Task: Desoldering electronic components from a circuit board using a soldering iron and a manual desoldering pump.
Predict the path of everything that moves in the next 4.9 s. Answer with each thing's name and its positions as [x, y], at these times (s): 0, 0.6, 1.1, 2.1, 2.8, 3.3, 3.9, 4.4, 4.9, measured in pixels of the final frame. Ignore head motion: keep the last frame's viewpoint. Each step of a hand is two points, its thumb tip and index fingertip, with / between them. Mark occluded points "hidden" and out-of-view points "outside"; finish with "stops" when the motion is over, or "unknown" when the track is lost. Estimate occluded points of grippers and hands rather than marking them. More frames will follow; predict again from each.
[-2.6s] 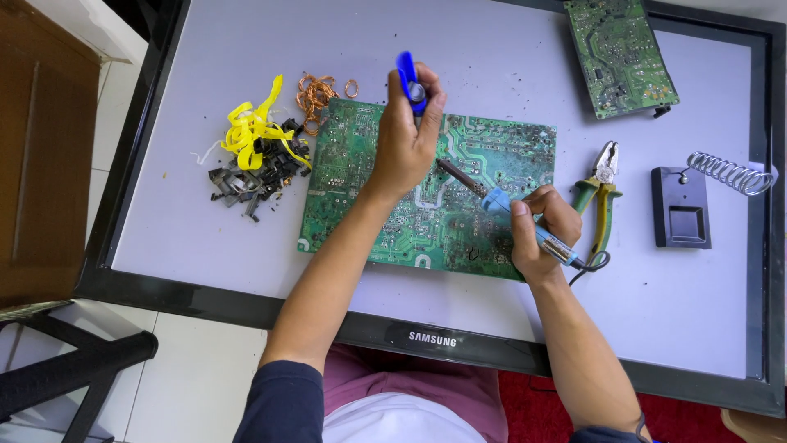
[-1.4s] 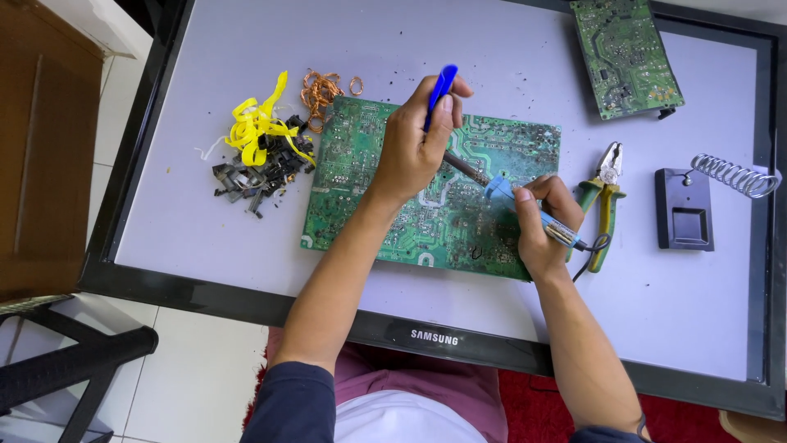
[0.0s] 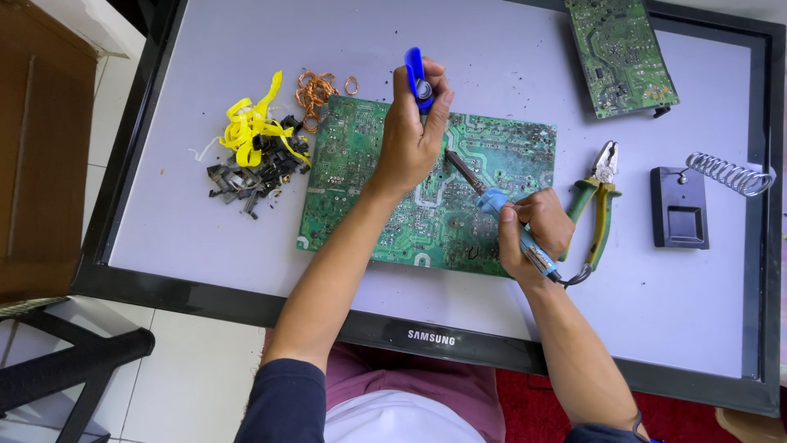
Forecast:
blue desoldering pump: [421, 90] [379, 106] [395, 126] [380, 103] [403, 111] [400, 114] [373, 144] [398, 125] [427, 130]
soldering iron with light blue handle: [499, 208] [505, 202] [508, 202] [480, 230] [513, 212] [524, 201] [513, 203] [503, 213] [484, 228]
left hand: [446, 94]/[440, 74] [394, 107]/[408, 114] [397, 117]/[420, 158] [412, 104]/[401, 76] [433, 112]/[422, 87] [429, 116]/[424, 99] [353, 117]/[393, 164] [417, 121]/[444, 134] [445, 130]/[464, 122]
right hand: [510, 207]/[515, 228] [520, 199]/[530, 219] [532, 190]/[533, 213] [482, 235]/[503, 256] [531, 207]/[548, 231] [554, 192]/[552, 213] [536, 193]/[539, 215] [515, 207]/[529, 235] [486, 234]/[500, 254]

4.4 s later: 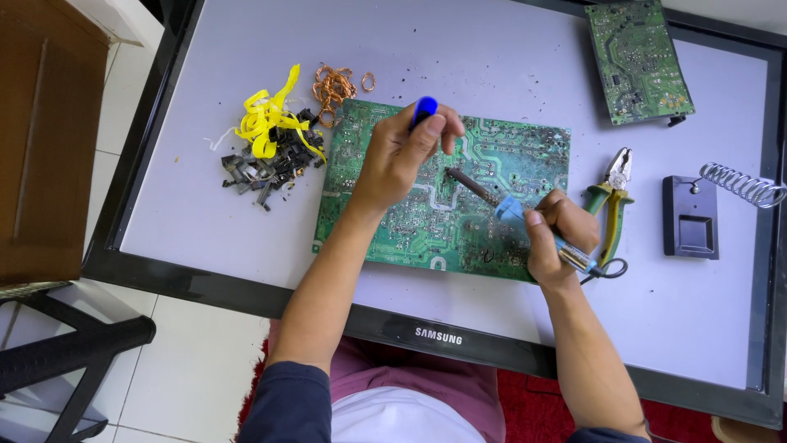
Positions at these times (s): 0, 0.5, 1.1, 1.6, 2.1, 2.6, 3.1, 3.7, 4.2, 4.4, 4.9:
blue desoldering pump: [421, 121] [448, 127] [417, 116] [425, 118] [412, 114] [399, 142] [419, 117] [434, 100] [447, 105] [446, 86] [455, 92]
soldering iron with light blue handle: [516, 214] [498, 227] [508, 222] [513, 229] [542, 211] [562, 201] [532, 219] [567, 194] [577, 193] [573, 190] [568, 193]
left hand: [440, 118]/[465, 132] [466, 128]/[486, 120] [452, 121]/[441, 93] [456, 123]/[449, 97] [443, 116]/[440, 104] [390, 131]/[424, 162] [433, 119]/[463, 131] [459, 104]/[470, 97] [459, 80]/[482, 119] [461, 84]/[486, 96] [472, 99]/[491, 91]
right hand: [529, 209]/[542, 237] [501, 234]/[512, 254] [520, 221]/[534, 246] [523, 232]/[534, 253] [566, 206]/[574, 231] [591, 191]/[589, 211] [533, 220]/[544, 243] [601, 182]/[600, 211] [615, 177]/[608, 205] [611, 176]/[607, 202] [600, 179]/[591, 202]

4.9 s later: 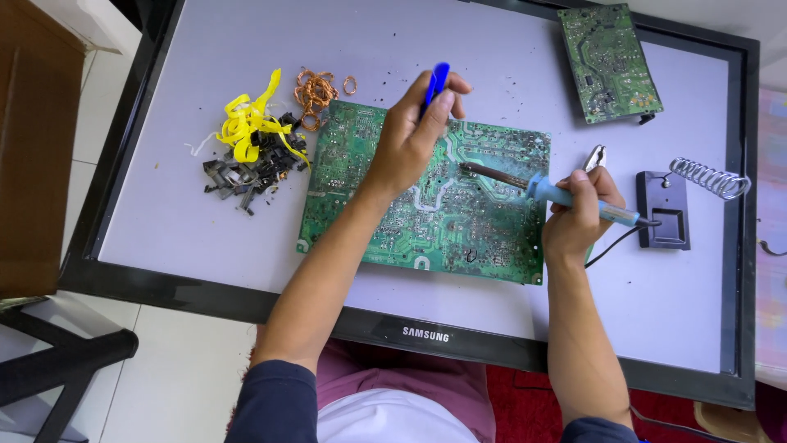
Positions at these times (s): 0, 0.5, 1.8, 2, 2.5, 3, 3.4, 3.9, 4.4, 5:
blue desoldering pump: [434, 94] [454, 95] [401, 134] [391, 118] [382, 113] [444, 101] [468, 102] [463, 100] [479, 111] [399, 121]
soldering iron with light blue handle: [547, 191] [555, 201] [565, 189] [564, 188] [565, 187] [564, 188] [570, 186] [568, 188] [576, 189] [578, 176]
left hand: [450, 100]/[468, 93] [483, 101]/[479, 73] [402, 107]/[429, 151] [403, 109]/[430, 129] [394, 111]/[413, 110] [477, 107]/[470, 78] [496, 107]/[491, 79] [490, 105]/[485, 80] [506, 121]/[502, 102] [423, 132]/[427, 145]
right hand: [577, 176]/[570, 198] [589, 184]/[580, 205] [604, 167]/[591, 190] [601, 165]/[588, 188] [599, 169]/[590, 192] [601, 167]/[597, 193] [606, 166]/[606, 187] [595, 168]/[601, 194] [612, 169]/[614, 191] [625, 155]/[602, 175]

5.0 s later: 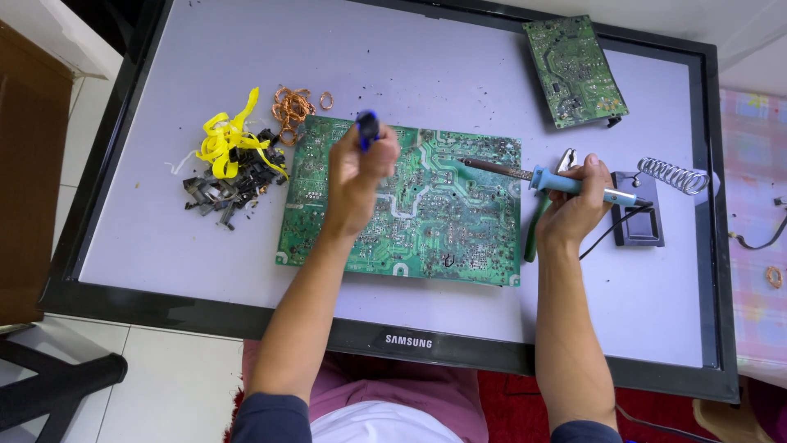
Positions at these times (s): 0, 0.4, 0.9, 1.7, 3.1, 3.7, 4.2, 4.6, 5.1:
blue desoldering pump: [366, 134] [359, 164] [376, 162] [344, 164] [341, 163] [334, 160] stops
soldering iron with light blue handle: [550, 181] [536, 192] [531, 195] [539, 197] stops
left hand: [390, 143]/[397, 156] [372, 159]/[393, 192] [394, 163]/[416, 151] [360, 160]/[380, 160] [358, 161]/[378, 162] [350, 158]/[372, 159] stops
right hand: [592, 158]/[572, 179] [581, 159]/[554, 186] [575, 160]/[548, 187] [572, 163]/[564, 186] [571, 166]/[560, 191] [565, 164]/[555, 185] [568, 164]/[557, 188] stops

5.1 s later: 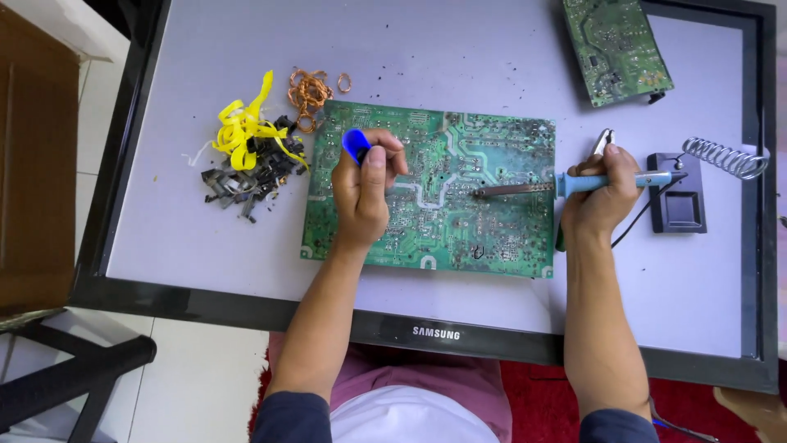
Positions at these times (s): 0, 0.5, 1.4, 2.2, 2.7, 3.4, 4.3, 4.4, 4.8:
blue desoldering pump: [360, 153] [362, 153] [375, 150] [446, 124] [443, 136] [431, 140] [440, 130] [434, 130] [436, 139]
left hand: [377, 149]/[400, 150] [378, 151]/[401, 151] [405, 147]/[400, 131] [478, 129]/[472, 104] [474, 139]/[469, 116] [444, 150]/[464, 152] [447, 133]/[470, 131] [443, 135]/[465, 132] [469, 142]/[463, 118]
right hand: [611, 147]/[599, 169] [608, 147]/[597, 171] [611, 145]/[601, 166] [595, 153]/[585, 184] [611, 142]/[603, 166] [602, 142]/[592, 168] [597, 161]/[589, 193] [594, 164]/[589, 196] [582, 148]/[582, 171]

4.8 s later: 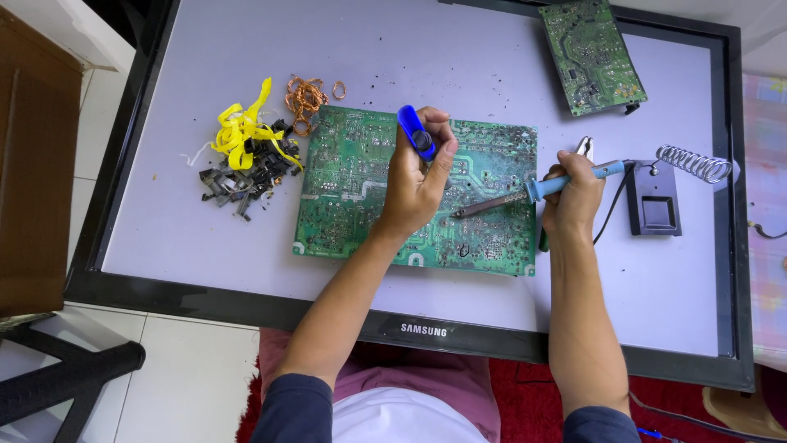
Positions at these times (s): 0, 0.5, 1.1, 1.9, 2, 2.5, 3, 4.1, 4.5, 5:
blue desoldering pump: [421, 139] [444, 148] [404, 158] [417, 134] [413, 135] [433, 141] [430, 140] [368, 113] [368, 113] [362, 111]
soldering iron with light blue handle: [544, 188] [556, 185] [554, 181] [553, 184] [553, 184] [563, 181] [561, 180] [498, 180] stops
left hand: [452, 142]/[445, 119] [468, 155]/[468, 140] [393, 142]/[423, 177] [429, 134]/[449, 130] [432, 136]/[447, 127] [461, 142]/[456, 124] [458, 144]/[454, 133] [380, 117]/[398, 104] [378, 119]/[395, 111] [371, 117]/[391, 109]
right hand: [561, 154]/[561, 175] [583, 149]/[577, 172] [585, 151]/[575, 175] [575, 150]/[573, 178] [574, 151]/[574, 180] [590, 143]/[583, 170] [592, 143]/[580, 169] [526, 160]/[516, 176] [533, 159]/[522, 178] [532, 160]/[514, 176]

